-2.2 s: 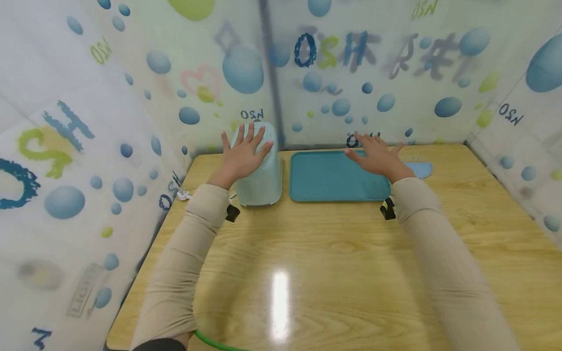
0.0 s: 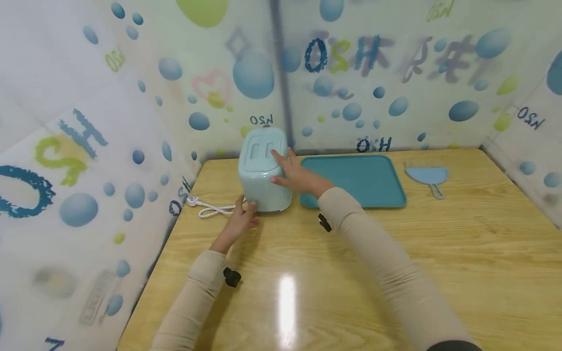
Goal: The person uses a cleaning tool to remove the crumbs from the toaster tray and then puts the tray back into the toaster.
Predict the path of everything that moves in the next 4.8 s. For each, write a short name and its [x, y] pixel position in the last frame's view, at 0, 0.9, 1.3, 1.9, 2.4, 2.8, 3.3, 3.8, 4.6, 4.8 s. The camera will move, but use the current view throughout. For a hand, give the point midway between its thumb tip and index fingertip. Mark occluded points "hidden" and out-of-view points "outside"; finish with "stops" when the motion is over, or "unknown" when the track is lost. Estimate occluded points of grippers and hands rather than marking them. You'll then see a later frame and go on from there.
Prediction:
left hand: [243, 198] [245, 197] [245, 198] [245, 198] [247, 198] [246, 199] [252, 213] [266, 214] stops
right hand: [267, 164] [264, 173] stops

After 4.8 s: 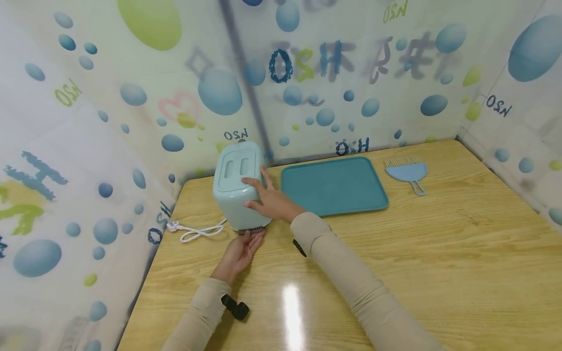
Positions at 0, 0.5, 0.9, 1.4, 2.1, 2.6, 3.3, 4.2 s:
metal toaster crumb tray: [252, 230] [252, 230] [251, 231] [251, 231] [250, 237] [250, 242] [250, 246] [248, 251]
left hand: [247, 230] [249, 230] [243, 230] [243, 230] [244, 244] [243, 253] [242, 259] [239, 268]

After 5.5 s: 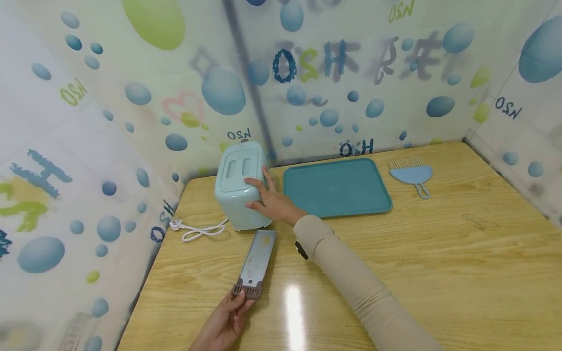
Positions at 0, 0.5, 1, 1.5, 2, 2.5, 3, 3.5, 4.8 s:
metal toaster crumb tray: [256, 262] [259, 263] [262, 263] [266, 261] [276, 255] [279, 246] [283, 244] [289, 241] [296, 232]
left hand: [241, 286] [242, 288] [245, 289] [249, 287] [259, 279] [261, 270] [266, 267] [272, 262] [281, 253]
right hand: [242, 192] [243, 190] [256, 191] [278, 184] [322, 169] [374, 172] [396, 178] [410, 187] [414, 192]

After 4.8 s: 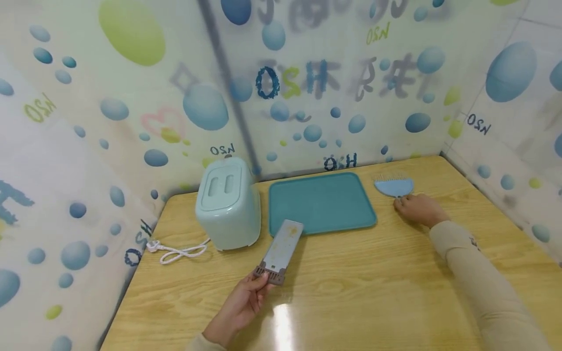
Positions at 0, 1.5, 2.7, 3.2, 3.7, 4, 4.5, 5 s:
metal toaster crumb tray: [282, 250] [281, 246] [285, 230] [286, 226] [288, 227] [288, 224] [290, 218] [290, 218]
small light blue hand brush: [394, 187] hidden [333, 180] [324, 176] [319, 182] [321, 182] [312, 180] [302, 190]
left hand: [266, 272] [265, 268] [271, 248] [272, 243] [273, 243] [272, 240] [275, 233] [278, 232]

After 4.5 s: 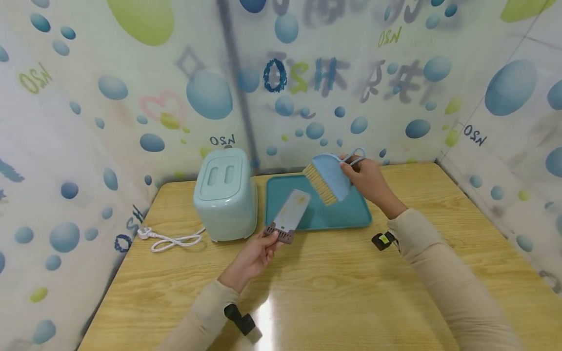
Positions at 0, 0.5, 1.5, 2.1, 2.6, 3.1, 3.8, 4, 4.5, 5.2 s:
metal toaster crumb tray: [290, 214] [290, 215] [288, 226] [288, 227] [288, 228] [291, 224] [292, 219] stops
small light blue hand brush: [329, 177] [319, 187] [302, 204] [301, 205] [299, 206] [304, 201] [308, 197] [309, 197] [314, 195] [318, 193]
right hand: [335, 166] [330, 177] [305, 188] [300, 193] [297, 194] [303, 191] [307, 187] [309, 187] [314, 185] [317, 182]

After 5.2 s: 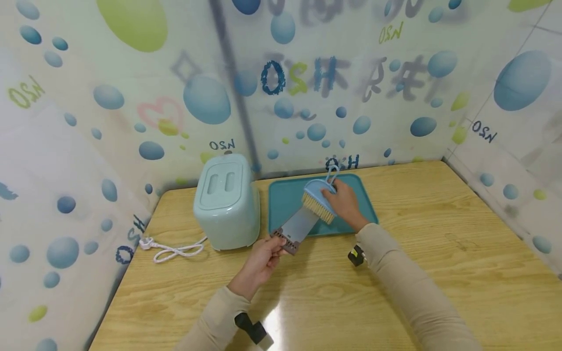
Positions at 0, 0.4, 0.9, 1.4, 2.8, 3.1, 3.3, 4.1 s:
metal toaster crumb tray: [298, 226] [296, 223] [294, 223] [295, 224] [284, 238] [286, 236] [288, 234] [292, 229]
small light blue hand brush: [321, 197] [323, 197] [325, 196] [327, 197] [298, 216] [301, 213] [304, 212] [314, 202]
right hand: [319, 185] [319, 189] [321, 187] [326, 185] [303, 206] [305, 204] [308, 203] [316, 194]

